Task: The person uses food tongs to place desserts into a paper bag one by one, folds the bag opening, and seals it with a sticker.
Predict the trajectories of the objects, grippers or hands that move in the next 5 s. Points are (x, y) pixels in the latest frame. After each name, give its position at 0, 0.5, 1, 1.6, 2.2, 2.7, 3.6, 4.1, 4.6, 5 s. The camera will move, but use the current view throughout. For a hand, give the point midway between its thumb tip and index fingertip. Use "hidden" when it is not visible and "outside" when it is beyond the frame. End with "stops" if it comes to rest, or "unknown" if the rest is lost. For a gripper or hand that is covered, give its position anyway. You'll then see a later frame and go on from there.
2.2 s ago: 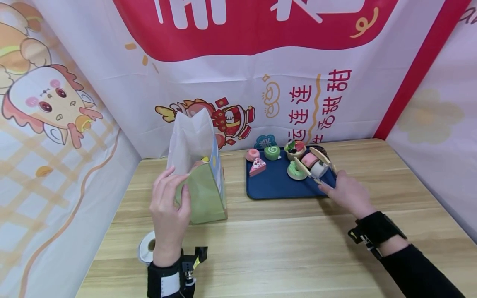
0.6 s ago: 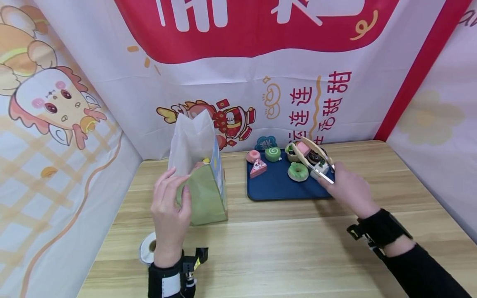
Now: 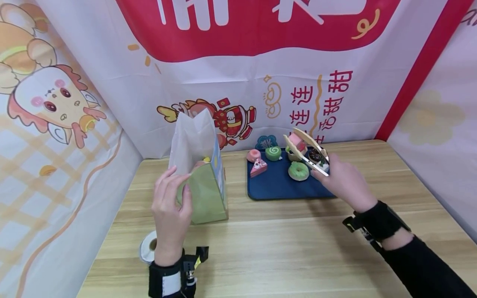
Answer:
cream-tipped metal food tongs: (309, 152) (303, 147) (293, 138) (278, 131) (260, 129) (239, 131) (221, 142) (223, 140) (264, 131) (286, 138)
pink square cake: (294, 140) (287, 133) (277, 124) (260, 117) (241, 115) (218, 117) (199, 130) hidden hidden hidden
right hand: (316, 168) (312, 163) (303, 157) (290, 152) (273, 147) (253, 148) (239, 160) (242, 156) (275, 150) (294, 156)

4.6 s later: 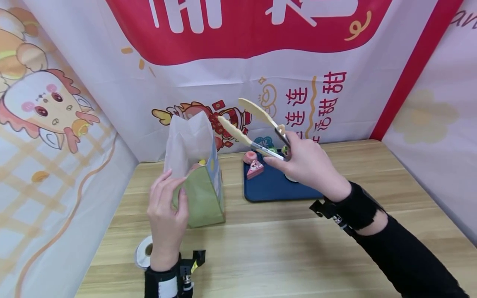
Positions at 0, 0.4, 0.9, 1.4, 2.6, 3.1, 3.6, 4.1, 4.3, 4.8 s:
cream-tipped metal food tongs: (259, 133) (281, 139) (298, 149) (310, 158) (336, 176) (336, 180) (332, 183) (332, 183) (333, 182) (333, 178)
right hand: (271, 152) (289, 157) (305, 163) (318, 171) (341, 189) (340, 194) (337, 197) (336, 198) (337, 197) (336, 192)

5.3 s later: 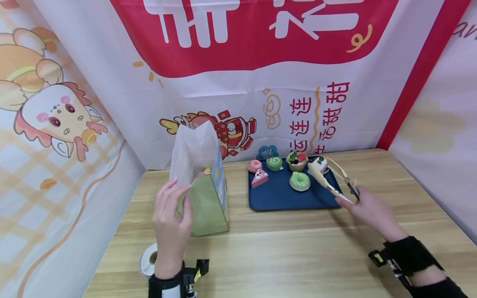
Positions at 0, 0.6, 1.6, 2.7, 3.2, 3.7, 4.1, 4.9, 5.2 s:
cream-tipped metal food tongs: (336, 181) (323, 172) (297, 153) (267, 142) (252, 140) (234, 144) (226, 152) (221, 158) (230, 153)
white cake with green topping: (319, 166) (305, 155) (277, 135) (245, 123) (227, 121) (208, 128) (200, 137) hidden hidden
right hand: (340, 199) (329, 187) (303, 170) (277, 161) (262, 159) (249, 160) (243, 172) (236, 174) (247, 174)

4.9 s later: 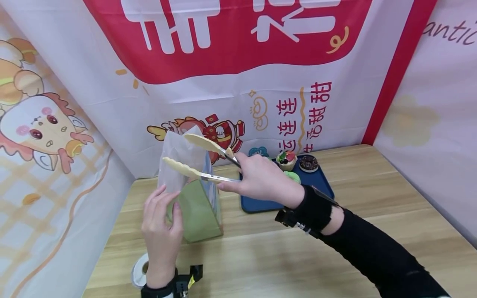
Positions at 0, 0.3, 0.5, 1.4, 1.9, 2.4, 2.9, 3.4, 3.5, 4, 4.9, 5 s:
cream-tipped metal food tongs: (207, 161) (216, 156) (227, 152) (262, 157) (276, 161) (286, 166) (293, 174) (295, 179) (296, 180) (299, 184) (301, 189) (301, 189)
right hand: (223, 176) (234, 176) (243, 172) (271, 174) (283, 177) (292, 182) (299, 187) (303, 192) (303, 192) (306, 196) (308, 203) (308, 203)

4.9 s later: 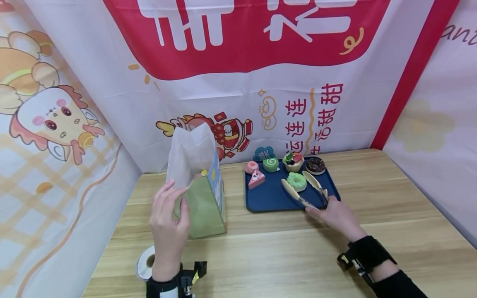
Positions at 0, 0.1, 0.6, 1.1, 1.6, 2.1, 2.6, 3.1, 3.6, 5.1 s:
cream-tipped metal food tongs: (308, 191) (308, 191) (308, 192) (309, 190) (306, 189) (304, 186) (300, 181) (295, 176) (289, 167) (260, 143)
green frosted donut: (297, 181) (297, 181) (296, 181) (296, 180) (293, 177) (291, 173) (286, 169) (280, 163) (274, 153) (239, 128)
right hand: (314, 205) (314, 205) (314, 206) (314, 206) (312, 203) (311, 199) (306, 195) (302, 191) (295, 183) (273, 163)

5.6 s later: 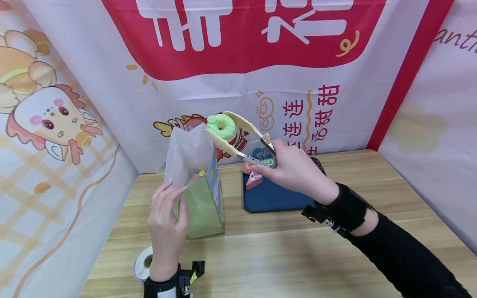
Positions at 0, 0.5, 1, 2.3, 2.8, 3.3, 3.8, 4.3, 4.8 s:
cream-tipped metal food tongs: (243, 141) (225, 146) (216, 152) (272, 144) (275, 155) (271, 170) (267, 178) (266, 183) (267, 186)
green frosted donut: (221, 127) (202, 134) (192, 140) hidden hidden hidden hidden hidden hidden
right hand: (257, 163) (242, 166) (234, 169) (280, 161) (282, 170) (277, 179) (273, 188) (273, 192) (273, 195)

